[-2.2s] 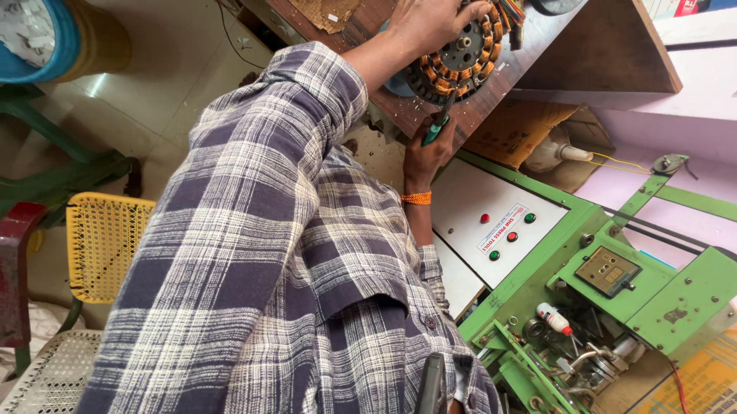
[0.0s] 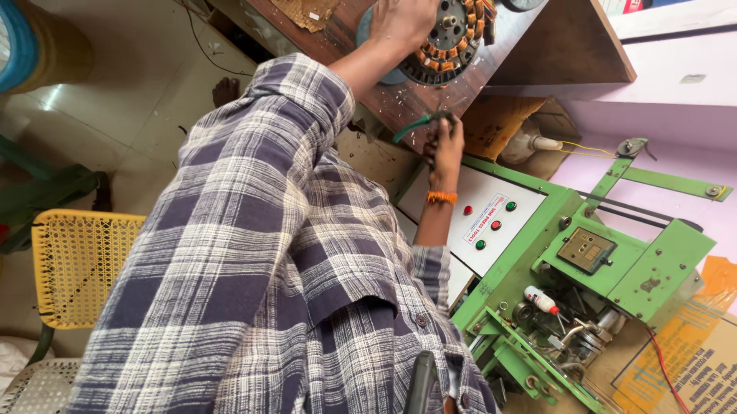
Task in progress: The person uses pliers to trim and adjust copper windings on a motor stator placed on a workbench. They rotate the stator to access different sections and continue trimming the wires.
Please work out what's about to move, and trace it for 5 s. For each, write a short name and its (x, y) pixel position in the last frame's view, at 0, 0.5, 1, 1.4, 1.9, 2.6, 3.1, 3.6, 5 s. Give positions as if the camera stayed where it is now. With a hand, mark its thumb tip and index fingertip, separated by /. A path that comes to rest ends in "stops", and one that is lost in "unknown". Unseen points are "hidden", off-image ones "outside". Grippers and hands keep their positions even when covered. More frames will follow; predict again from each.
green-handled needle-nose pliers: (438, 118) (436, 117) (448, 118) (422, 126) (424, 128) (427, 128) (418, 131) (419, 127) (437, 142)
motor stator with copper windings: hidden (437, 36) (440, 39) (431, 56) (433, 55) (433, 55) (436, 55) (434, 60) (438, 52)
right hand: (444, 117)/(443, 109) (438, 129)/(450, 110) (451, 123)/(461, 108) (420, 135)/(435, 119) (406, 135)/(437, 109) (428, 134)/(402, 133) (400, 140)/(405, 121) (398, 129)/(403, 118) (436, 151)/(441, 142)

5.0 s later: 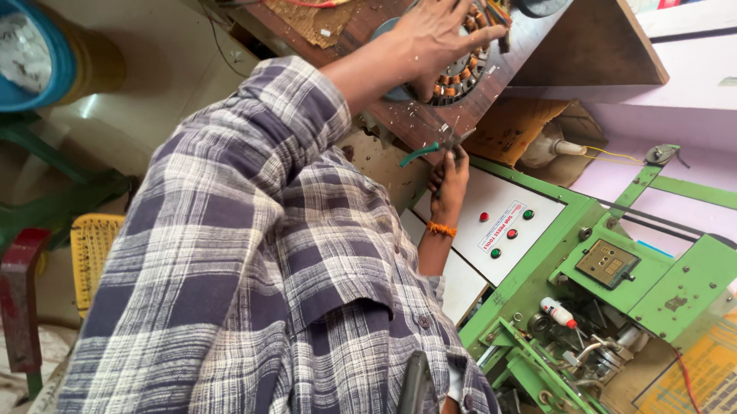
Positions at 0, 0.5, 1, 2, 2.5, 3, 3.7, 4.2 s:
green-handled needle-nose pliers: (449, 144) (455, 150) (454, 140) (434, 125) (423, 133) (429, 127) (424, 132) (432, 129)
left hand: (419, 94)/(506, 24) (417, 111)/(489, 32) (422, 113)/(503, 28) (412, 107)/(483, 38) (413, 107)/(482, 36) (409, 104)/(478, 34) (408, 115)/(477, 29) (406, 104)/(473, 28)
right hand: (448, 154)/(453, 144) (458, 164)/(464, 150) (461, 146)/(469, 130) (420, 143)/(422, 125) (427, 134)/(412, 128) (407, 142)/(420, 117) (411, 153)/(410, 123) (415, 138)/(418, 133)

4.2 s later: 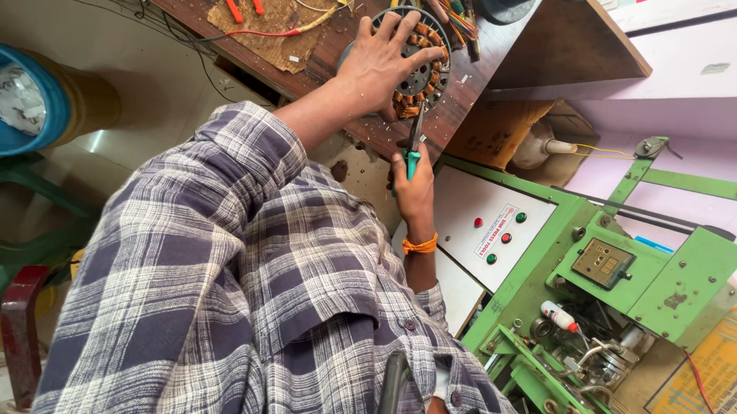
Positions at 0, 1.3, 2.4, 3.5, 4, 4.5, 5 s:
green-handled needle-nose pliers: (413, 145) (423, 130) (419, 154) (414, 145) (421, 153) (418, 144) (416, 156)
motor stator with copper windings: (410, 67) (407, 65) (406, 75) (400, 77) (399, 72) (403, 74) (401, 81)
left hand: (387, 123)/(442, 48) (412, 122)/(442, 34) (429, 88)/(427, 79) (431, 92)/(423, 83) (429, 87)/(420, 83) (430, 84)/(425, 77) (431, 84)/(428, 80)
right hand: (397, 155)/(400, 149) (422, 117)/(422, 129) (421, 167)/(432, 151) (399, 155)/(408, 139) (450, 153)/(412, 156) (401, 144)/(406, 147) (405, 170)/(401, 147)

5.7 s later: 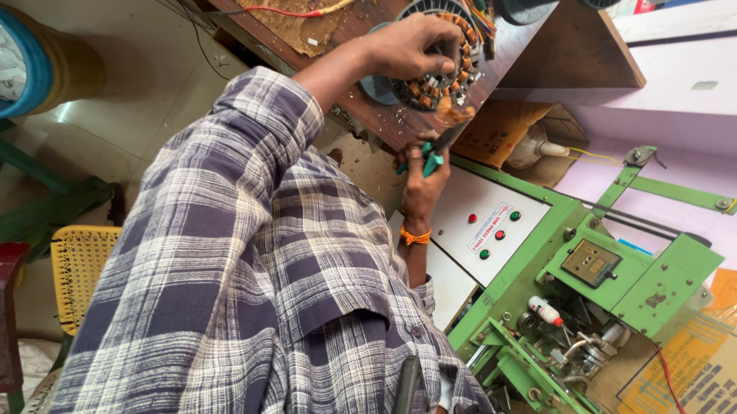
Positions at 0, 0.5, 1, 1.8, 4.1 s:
green-handled needle-nose pliers: (435, 148) (442, 165) (437, 97) (385, 135) (382, 114)
motor stator with copper windings: (435, 62) (429, 49) (429, 49) (429, 49) outside
small clump of copper wire: (457, 113) (454, 139) (437, 110) (404, 53) hidden
left hand: (451, 68)/(445, 59) (423, 141)/(417, 141) (400, 90)/(395, 96) (354, 127)/(351, 124) outside
right hand: (413, 146)/(417, 137) (437, 160)/(429, 157) (426, 89)/(421, 104) (397, 133)/(386, 137) (387, 127)/(393, 117)

